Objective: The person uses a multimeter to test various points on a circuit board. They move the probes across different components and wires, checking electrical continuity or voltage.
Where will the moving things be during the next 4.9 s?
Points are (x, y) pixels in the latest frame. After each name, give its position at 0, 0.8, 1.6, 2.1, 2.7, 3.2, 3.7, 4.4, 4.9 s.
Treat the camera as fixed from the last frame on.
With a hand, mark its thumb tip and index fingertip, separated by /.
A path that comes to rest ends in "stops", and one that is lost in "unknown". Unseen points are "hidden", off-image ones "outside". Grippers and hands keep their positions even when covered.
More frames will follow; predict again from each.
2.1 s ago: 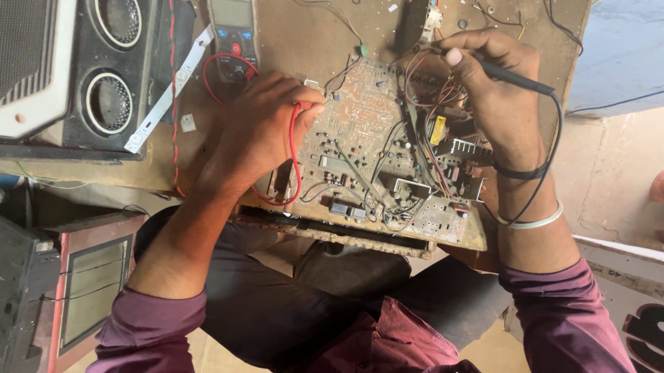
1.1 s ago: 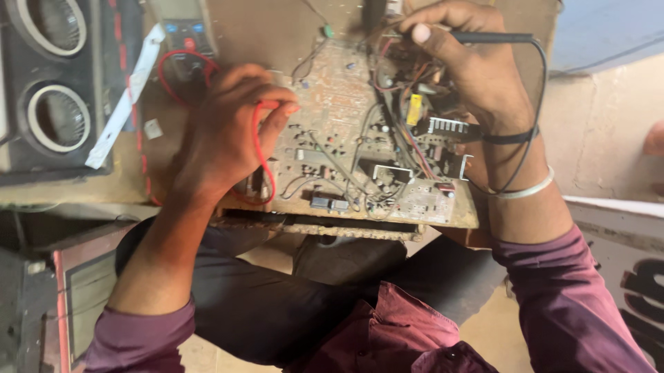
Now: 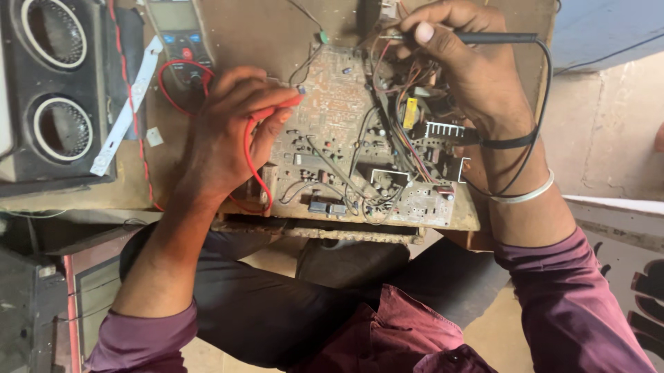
red multimeter probe: (280, 106) (275, 115) (293, 108) (298, 128) (308, 121) (319, 134) (322, 137) (320, 137) (299, 136)
black multimeter probe: (472, 38) (463, 32) (460, 34) (462, 34) (456, 40) stops
left hand: (289, 114)/(292, 96) (287, 117)/(287, 101) (303, 115)/(308, 91) (310, 135)/(313, 133) (317, 131)/(319, 120) (327, 144)/(332, 133) (328, 149)/(334, 136) (327, 149)/(332, 136) (307, 145)/(306, 147)
right hand: (420, 31)/(411, 29) (413, 26)/(405, 26) (412, 25)/(404, 25) (413, 26)/(405, 25) (403, 35)/(397, 31) (401, 34)/(396, 31) (402, 33)/(396, 30) (402, 36)/(396, 35) (403, 37)/(399, 34)

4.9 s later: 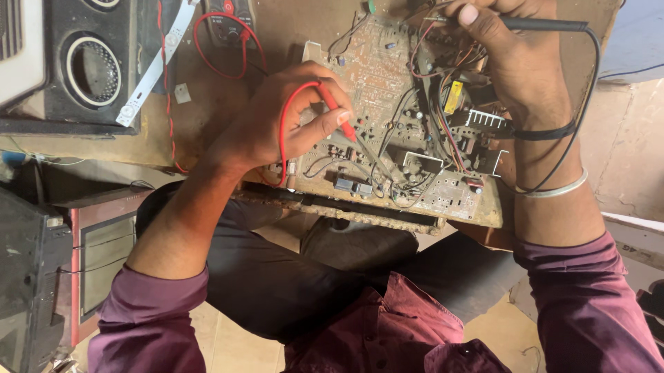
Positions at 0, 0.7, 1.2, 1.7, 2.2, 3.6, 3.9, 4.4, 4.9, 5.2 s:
red multimeter probe: (336, 110) (348, 111) (318, 108) (298, 102) (303, 109) (291, 92) (292, 95) (296, 95) (301, 99) (277, 71)
left hand: (343, 120)/(342, 122) (358, 125)/(366, 115) (328, 115)/(319, 116) (308, 108)/(301, 104) (308, 122)/(304, 115) (303, 98)/(295, 97) (305, 96)/(296, 102) (311, 101)/(301, 104) (312, 107)/(305, 103) (296, 63)/(285, 66)

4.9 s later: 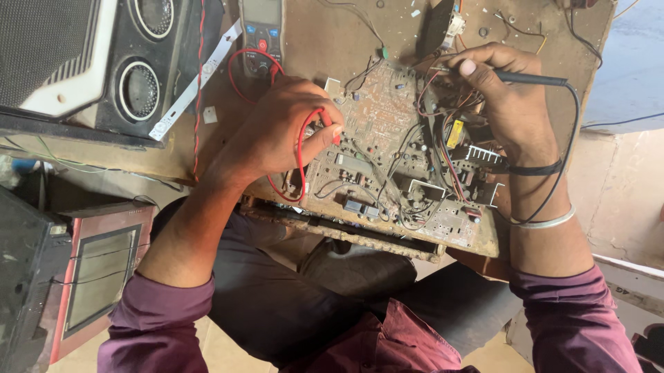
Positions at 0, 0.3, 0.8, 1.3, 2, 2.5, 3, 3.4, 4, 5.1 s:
red multimeter probe: (329, 125) (313, 99) (315, 116) (343, 152) (344, 152) (345, 152) (345, 148) stops
left hand: (338, 132)/(332, 129) (331, 95)/(319, 96) (325, 118)/(327, 108) (340, 147)/(339, 145) (339, 145)/(339, 142) (340, 144)/(338, 145) (337, 140)/(338, 136) (340, 132)/(343, 127) (341, 133)/(347, 124) (340, 137)/(344, 129)

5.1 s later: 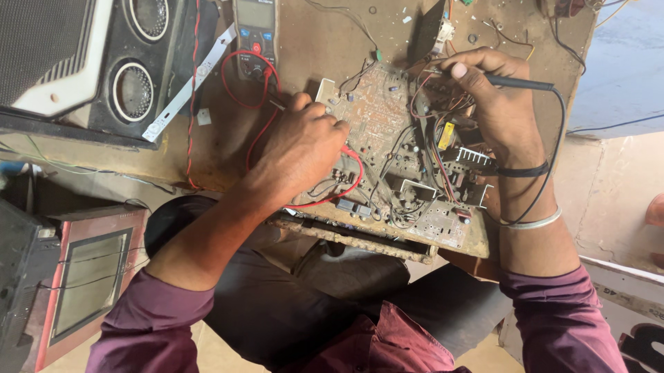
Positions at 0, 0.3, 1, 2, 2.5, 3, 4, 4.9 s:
red multimeter probe: (342, 148) (344, 148) (345, 149) (323, 167) (332, 113) (354, 145) (296, 74) (330, 110)
left hand: (335, 142)/(339, 134) (334, 138)/(341, 128) (337, 138)/(341, 128) (316, 167)/(321, 165) (343, 122)/(357, 99) (330, 108)/(365, 143) (316, 83)/(323, 69) (341, 122)/(346, 108)

